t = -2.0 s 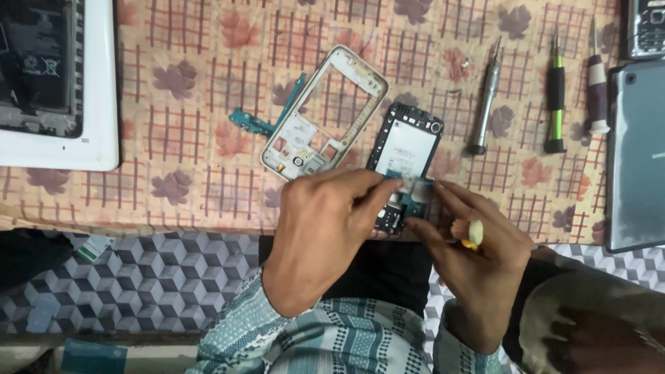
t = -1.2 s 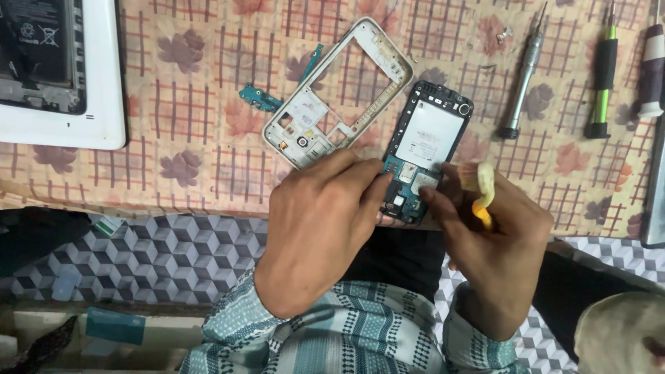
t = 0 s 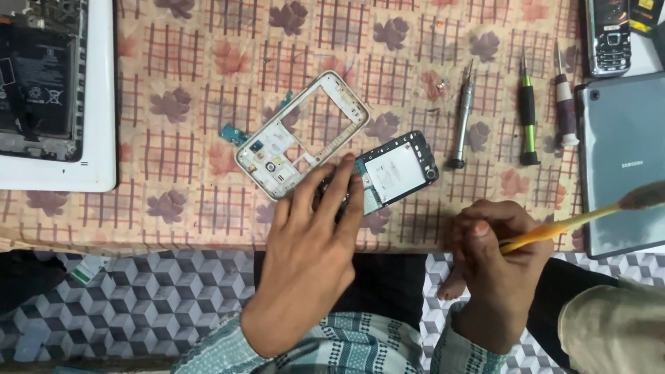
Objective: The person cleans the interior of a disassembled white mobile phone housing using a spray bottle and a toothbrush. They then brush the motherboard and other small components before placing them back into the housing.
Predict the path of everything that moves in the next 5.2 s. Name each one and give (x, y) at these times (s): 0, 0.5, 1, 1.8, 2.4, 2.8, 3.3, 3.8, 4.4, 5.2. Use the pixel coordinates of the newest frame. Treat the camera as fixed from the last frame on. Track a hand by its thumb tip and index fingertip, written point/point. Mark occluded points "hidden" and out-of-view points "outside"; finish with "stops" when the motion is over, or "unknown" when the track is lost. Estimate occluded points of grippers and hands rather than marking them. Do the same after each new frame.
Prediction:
black phone chassis: (380, 177) (375, 190) (361, 187) (388, 190) (388, 190) (388, 190) (388, 190) (386, 190) (386, 197) (401, 184)
yellow toothbrush: (572, 223) (566, 224) (551, 213) (548, 212) (549, 237) (532, 217) (557, 212) (479, 190) (499, 181) (485, 186)
teal L-shaped circuit board: (243, 135) (243, 135) (243, 135) (249, 104) (426, 195) (433, 192) (436, 194) (424, 183) (423, 175) (427, 170)
teal phone motherboard: (362, 191) (354, 198) (355, 199) (344, 187) (344, 187) (348, 192) (353, 198) (359, 205) (366, 209) (365, 206)
left hand: (340, 241)/(352, 186) (361, 216)/(336, 142) (344, 208)/(327, 150) (205, 121)/(214, 94) (412, 221)/(418, 205) (394, 192)/(392, 167) (384, 187)/(392, 181) (377, 227)/(350, 144) (381, 233)/(339, 139) (390, 218)/(367, 141)
right hand: (475, 221)/(471, 215) (494, 213)/(484, 227) (476, 211)/(468, 220) (458, 211)/(454, 218) (447, 205)/(450, 191) (441, 210)/(440, 209) (458, 191)/(450, 209) (442, 183)/(436, 192) (438, 177)/(450, 178) (448, 184)/(450, 176)

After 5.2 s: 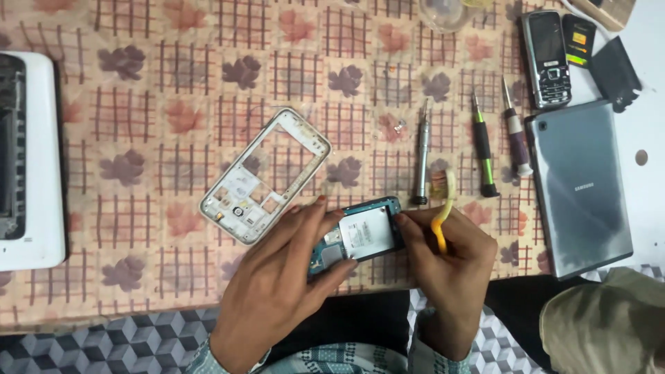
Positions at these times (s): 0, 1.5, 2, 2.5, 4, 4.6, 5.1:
black phone chassis: (355, 235) (336, 238) (337, 230) (343, 231) (345, 229) (337, 238) (337, 238)
white phone housing frame: (265, 176) (265, 176) (265, 176) (265, 176) (265, 176) (229, 181) (126, 196)
yellow toothbrush: (439, 220) (399, 248) (436, 241) (496, 247) (501, 246) (478, 226) (464, 216)
teal L-shaped circuit board: (387, 203) (382, 205) (385, 210) (380, 210) (380, 214) (373, 210) (373, 210)
teal phone motherboard: (328, 247) hidden hidden hidden hidden (307, 249) (307, 249)
left hand: (352, 263)/(320, 191) (369, 252)/(370, 208) (384, 246)/(369, 201) (381, 249)/(366, 199) (385, 264)/(367, 207) (226, 237)/(212, 220) (124, 257)/(111, 254)
right hand: (405, 220)/(406, 212) (411, 254)/(389, 209) (399, 223)/(396, 205) (453, 228)/(411, 216) (441, 214)/(413, 227) (432, 219)/(416, 243) (432, 218)/(440, 202)

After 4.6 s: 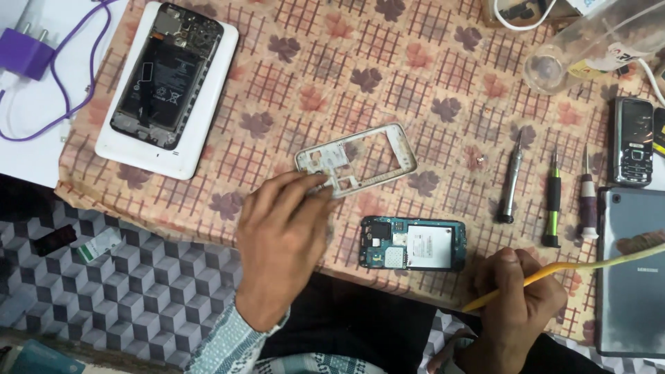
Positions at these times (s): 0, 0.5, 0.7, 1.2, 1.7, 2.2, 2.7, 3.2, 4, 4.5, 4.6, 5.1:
black phone chassis: (412, 244) (412, 244) (412, 244) (412, 244) (412, 244) (412, 244) (412, 244) (412, 246) (417, 248) (415, 245) (416, 247) (405, 279)
white phone housing frame: (355, 162) (278, 148) (266, 149) (266, 149) (281, 170) (376, 238) (415, 252) (411, 245) (417, 247) (414, 244) (416, 245) (403, 279)
yellow toothbrush: (561, 267) (549, 255) (536, 235) (503, 211) (536, 210) (525, 199) stops
left hand: (330, 208)/(325, 190) (256, 195)/(251, 188) (291, 201)/(283, 194) (401, 279)/(401, 221) (281, 234)/(262, 191) (309, 220)/(316, 206) (396, 247)/(389, 205) (380, 282)/(380, 206) (387, 285)/(388, 220) (388, 299)/(380, 230) (390, 304)/(386, 231) (362, 288)/(377, 270)
right hand: (509, 252)/(485, 272) (511, 251)/(521, 240) (506, 246)/(542, 219) (482, 232)/(511, 206) (523, 240)/(565, 229) (485, 258)/(505, 246) (434, 283)/(459, 249) (436, 278)/(451, 253) (472, 250)/(476, 243) (450, 257)/(460, 251) (444, 261)/(456, 255) (430, 304)/(443, 287)

